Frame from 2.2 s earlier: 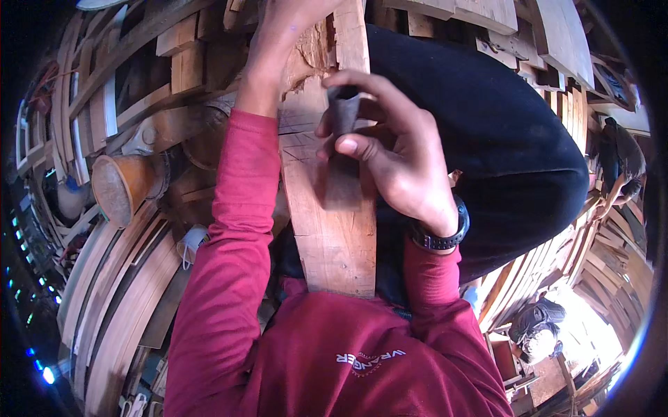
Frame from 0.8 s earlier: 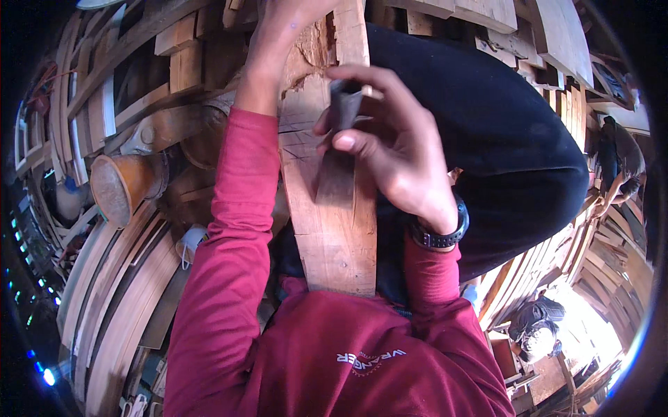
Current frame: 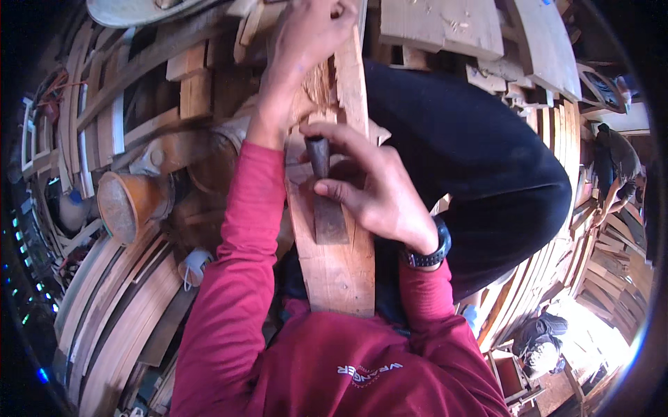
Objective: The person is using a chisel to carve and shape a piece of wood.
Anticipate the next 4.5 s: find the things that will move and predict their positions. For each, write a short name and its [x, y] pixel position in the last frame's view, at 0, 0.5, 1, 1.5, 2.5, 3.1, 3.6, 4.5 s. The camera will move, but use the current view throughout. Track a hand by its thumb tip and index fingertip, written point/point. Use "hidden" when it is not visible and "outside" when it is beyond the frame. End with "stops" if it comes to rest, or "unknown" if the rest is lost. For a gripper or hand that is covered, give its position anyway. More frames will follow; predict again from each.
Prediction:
dark metal socket chisel: [326, 194] [313, 226] [325, 220] [317, 224] [326, 218] [319, 217] [323, 227] [323, 234]
left hand: [355, 7]/[342, 13] [356, 27]/[345, 28] [372, 31]/[348, 35] [363, 29]/[338, 35] [360, 28]/[331, 32] [358, 28]/[332, 31] [364, 27]/[336, 29] [368, 27]/[339, 28]
right hand: [321, 185]/[311, 132] [311, 222]/[292, 176] [319, 200]/[320, 152] [313, 211]/[302, 168] [317, 202]/[315, 154] [315, 199]/[308, 150] [318, 209]/[301, 167] [314, 211]/[299, 173]

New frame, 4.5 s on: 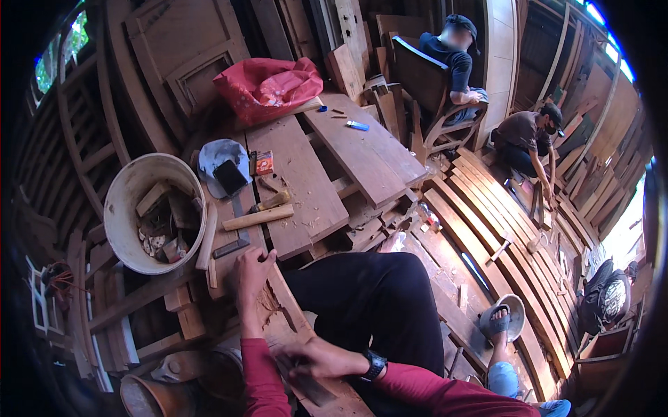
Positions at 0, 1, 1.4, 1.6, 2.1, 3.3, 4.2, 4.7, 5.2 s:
dark metal socket chisel: [303, 381] [301, 360] [309, 366] [306, 346] [307, 358] [305, 362] [305, 365] [305, 372] [302, 353]
left hand: [276, 251]/[262, 259] [283, 240]/[270, 251] [281, 238]/[271, 249] [279, 237]/[271, 246] [278, 241]/[272, 249] [263, 247]/[260, 241] [273, 256]/[265, 260] [278, 256]/[267, 261] [279, 252]/[264, 257]
right hand: [291, 370]/[271, 350] [299, 351]/[285, 326] [307, 357]/[289, 334] [305, 338]/[291, 311] [304, 351]/[289, 324] [304, 353]/[287, 329] [304, 357]/[288, 336] [301, 359]/[286, 336] [299, 349]/[287, 320]

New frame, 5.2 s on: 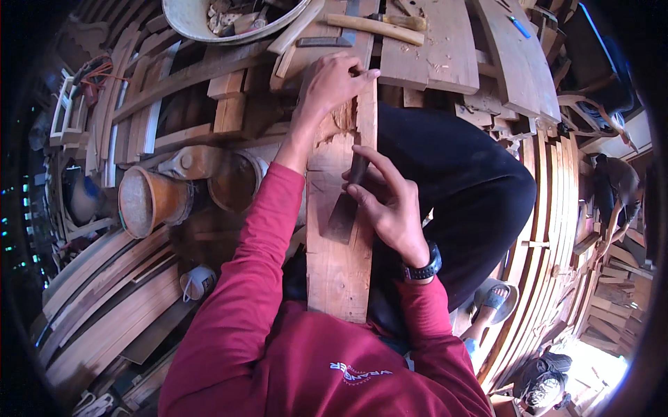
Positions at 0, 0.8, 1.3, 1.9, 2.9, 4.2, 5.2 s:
dark metal socket chisel: [349, 198] [338, 210] [345, 205] [347, 208] [369, 193] [355, 122] [345, 136]
right hand: [348, 191]/[356, 149] [341, 205]/[340, 160] [349, 197]/[353, 145] [348, 202]/[355, 150] [370, 185]/[384, 141] [353, 102]/[356, 63] [342, 121]/[347, 80]

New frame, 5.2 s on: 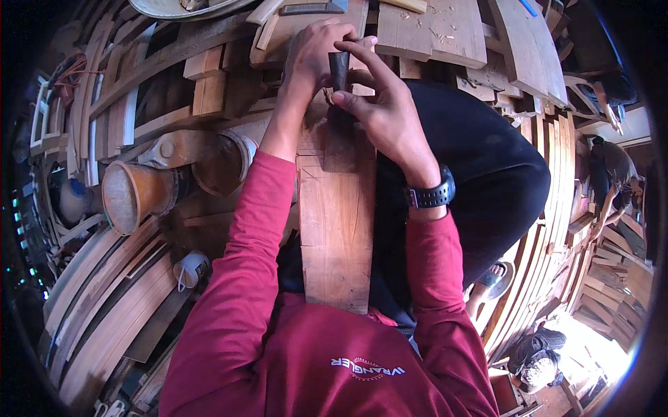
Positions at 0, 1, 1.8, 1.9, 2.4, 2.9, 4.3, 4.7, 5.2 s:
dark metal socket chisel: [340, 112] [346, 109] [338, 119] [355, 101] [338, 123] [351, 103] [357, 101] [346, 120] [355, 106]
right hand: [337, 94]/[342, 47] [345, 90]/[359, 42] [348, 94]/[357, 49] [353, 88]/[366, 44] [339, 107]/[336, 61] [351, 90]/[360, 44] [358, 85]/[368, 35] [345, 104]/[348, 53] [355, 93]/[369, 45]

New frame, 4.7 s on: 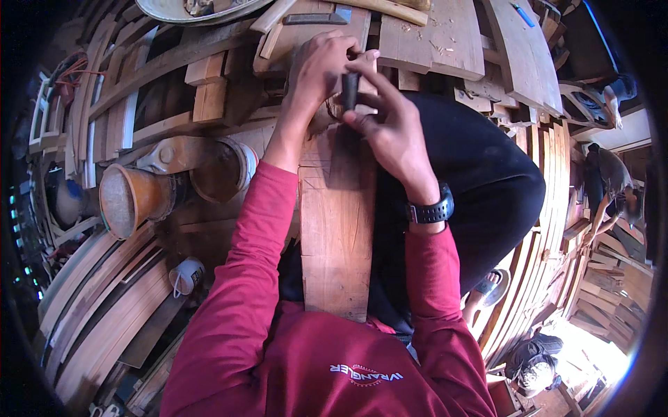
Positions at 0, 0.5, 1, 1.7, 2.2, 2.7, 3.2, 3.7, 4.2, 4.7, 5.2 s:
dark metal socket chisel: [348, 131] [357, 118] [342, 139] [348, 125] [336, 146] [360, 125] [344, 150] [342, 158] [359, 120] [342, 131] [344, 131]
right hand: [347, 115]/[351, 65] [358, 105]/[372, 57] [345, 120]/[347, 71] [350, 111]/[365, 60] [342, 126]/[347, 72] [365, 112]/[381, 63] [350, 137]/[351, 87] [350, 145]/[343, 98] [368, 111]/[382, 63] [346, 116]/[342, 70] [346, 118]/[351, 66]

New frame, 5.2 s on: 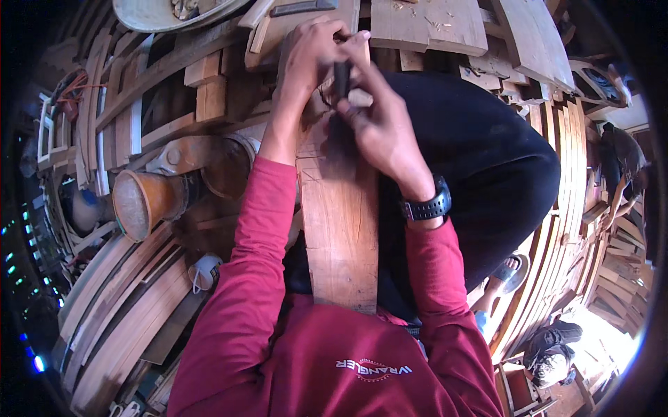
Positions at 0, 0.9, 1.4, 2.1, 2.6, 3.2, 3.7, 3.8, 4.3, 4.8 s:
dark metal socket chisel: [340, 119] [331, 147] [334, 161] [342, 162] [341, 172] [334, 189] [330, 199] [328, 197] [332, 183] [340, 154]
left hand: [371, 41]/[345, 34] [364, 37]/[340, 38] [365, 34]/[339, 34] [367, 34]/[342, 32] [368, 33]/[340, 30] [361, 30]/[333, 33] [360, 32]/[335, 35] [363, 31]/[336, 35] stops
right hand: [341, 105]/[339, 51] [323, 134]/[326, 80] [332, 148]/[333, 105] [341, 144]/[344, 105] [340, 160]/[329, 113] [332, 172]/[322, 139] [326, 183]/[314, 151] [326, 178]/[315, 143] [330, 168]/[319, 131] [343, 138]/[338, 96]

